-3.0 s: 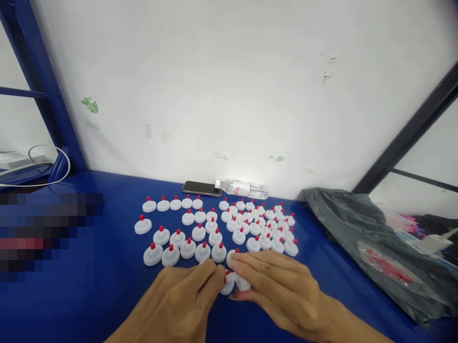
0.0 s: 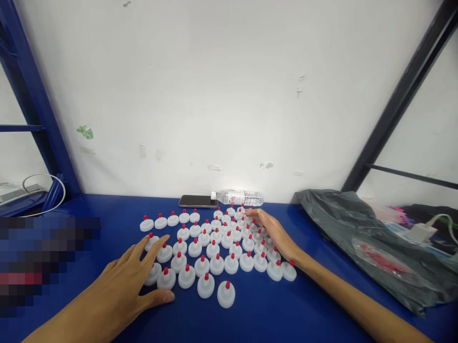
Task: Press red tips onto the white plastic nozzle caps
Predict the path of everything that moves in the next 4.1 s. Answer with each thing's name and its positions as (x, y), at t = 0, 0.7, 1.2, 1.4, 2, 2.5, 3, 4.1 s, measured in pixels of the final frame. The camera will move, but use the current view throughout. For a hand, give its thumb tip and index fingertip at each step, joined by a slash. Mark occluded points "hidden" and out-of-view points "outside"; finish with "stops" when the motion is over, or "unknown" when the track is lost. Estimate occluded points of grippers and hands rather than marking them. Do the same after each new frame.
white nozzle cap: (166, 279) (170, 276) (173, 269) (173, 269) (174, 265) stops
left hand: (165, 283)/(166, 240) (168, 277)/(174, 241) (167, 271)/(172, 240) (167, 273)/(172, 240) (165, 268)/(173, 240) stops

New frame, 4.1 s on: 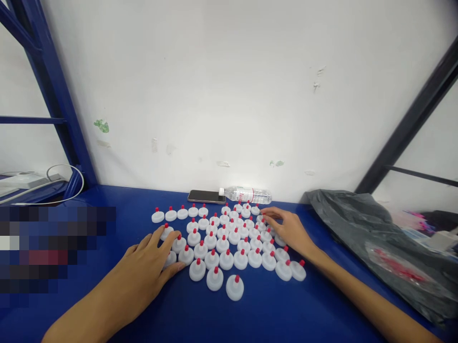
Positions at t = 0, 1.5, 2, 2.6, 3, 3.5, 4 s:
white nozzle cap: (235, 287) (235, 287) (235, 287) (235, 287) (240, 260) hidden hidden
white nozzle cap: hidden (273, 210) (274, 210) (276, 210) (285, 213) (251, 275) (253, 258)
left hand: (176, 257)/(179, 235) (180, 255)/(182, 226) (177, 260)/(195, 223) (241, 308)/(253, 259) (242, 266)/(252, 243) (233, 259)/(250, 234) (247, 260)/(247, 256)
right hand: (264, 215)/(259, 214) (272, 205)/(268, 210) (273, 205)/(269, 210) (278, 202)/(270, 210) (287, 206)/(276, 212) (241, 276)/(241, 288) (244, 262)/(239, 236)

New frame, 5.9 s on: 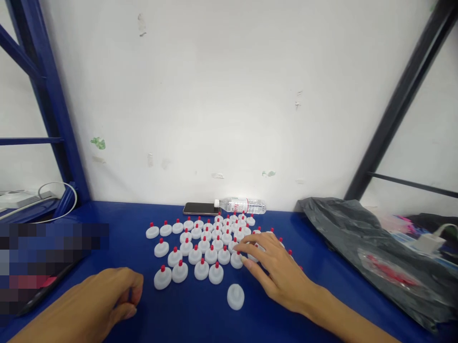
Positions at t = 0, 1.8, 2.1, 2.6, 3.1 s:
left hand: (124, 306)/(124, 311) (120, 271)/(120, 271) (126, 300)/(120, 312) (132, 308)/(137, 309) (151, 263)/(150, 272)
right hand: (246, 259)/(234, 253) (240, 267)/(238, 266) (241, 269)/(235, 261) (233, 319)/(212, 283) (233, 305)/(217, 273)

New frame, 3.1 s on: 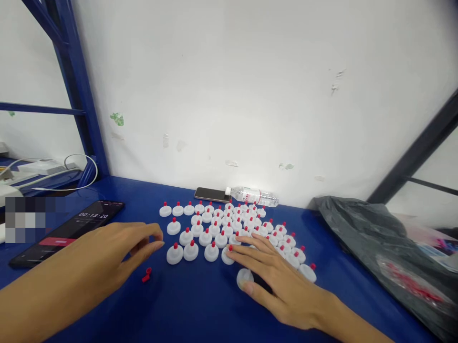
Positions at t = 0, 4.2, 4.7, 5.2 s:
white nozzle cap: (190, 252) (190, 252) (190, 252) (207, 260)
right hand: (242, 288)/(227, 257) (260, 262)/(258, 263) (261, 270)/(258, 275) (263, 274)/(255, 261)

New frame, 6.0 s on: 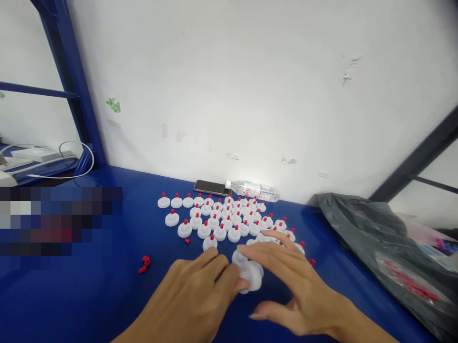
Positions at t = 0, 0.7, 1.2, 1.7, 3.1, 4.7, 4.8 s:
white nozzle cap: (210, 244) (210, 244) (210, 244) (210, 244) (251, 284) hidden hidden
left hand: (238, 274)/(233, 289) (182, 233)/(186, 238) (172, 241)/(180, 247) unknown
right hand: (253, 301)/(246, 256) (264, 241)/(261, 235) (263, 243)/(258, 242) (265, 252)/(266, 260) (250, 289)/(243, 272) (255, 250)/(244, 245) (254, 249)/(243, 246)

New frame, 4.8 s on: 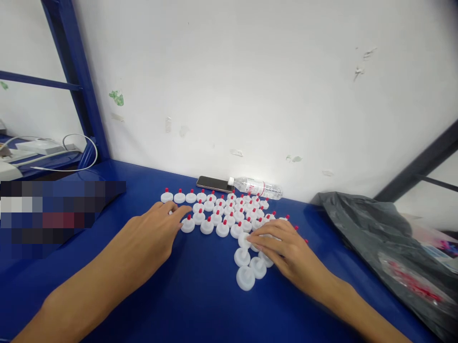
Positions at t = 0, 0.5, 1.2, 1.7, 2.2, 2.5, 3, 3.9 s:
white nozzle cap: (188, 225) (189, 225) (257, 270) (251, 284) (293, 224) (275, 236) (262, 245) (254, 253)
left hand: (166, 224)/(185, 215) (167, 225)/(185, 229) (223, 270)/(240, 276) (236, 274)/(233, 308) (171, 200)/(165, 219) (162, 214)/(164, 214) (147, 232)/(155, 240) (172, 219)/(173, 226)
right hand: (258, 246)/(246, 242) (264, 245)/(248, 235) (260, 277)/(251, 256) (254, 288)/(246, 275) (285, 228)/(286, 221) (274, 238)/(267, 232) (261, 246)/(256, 242) (258, 256)/(255, 255)

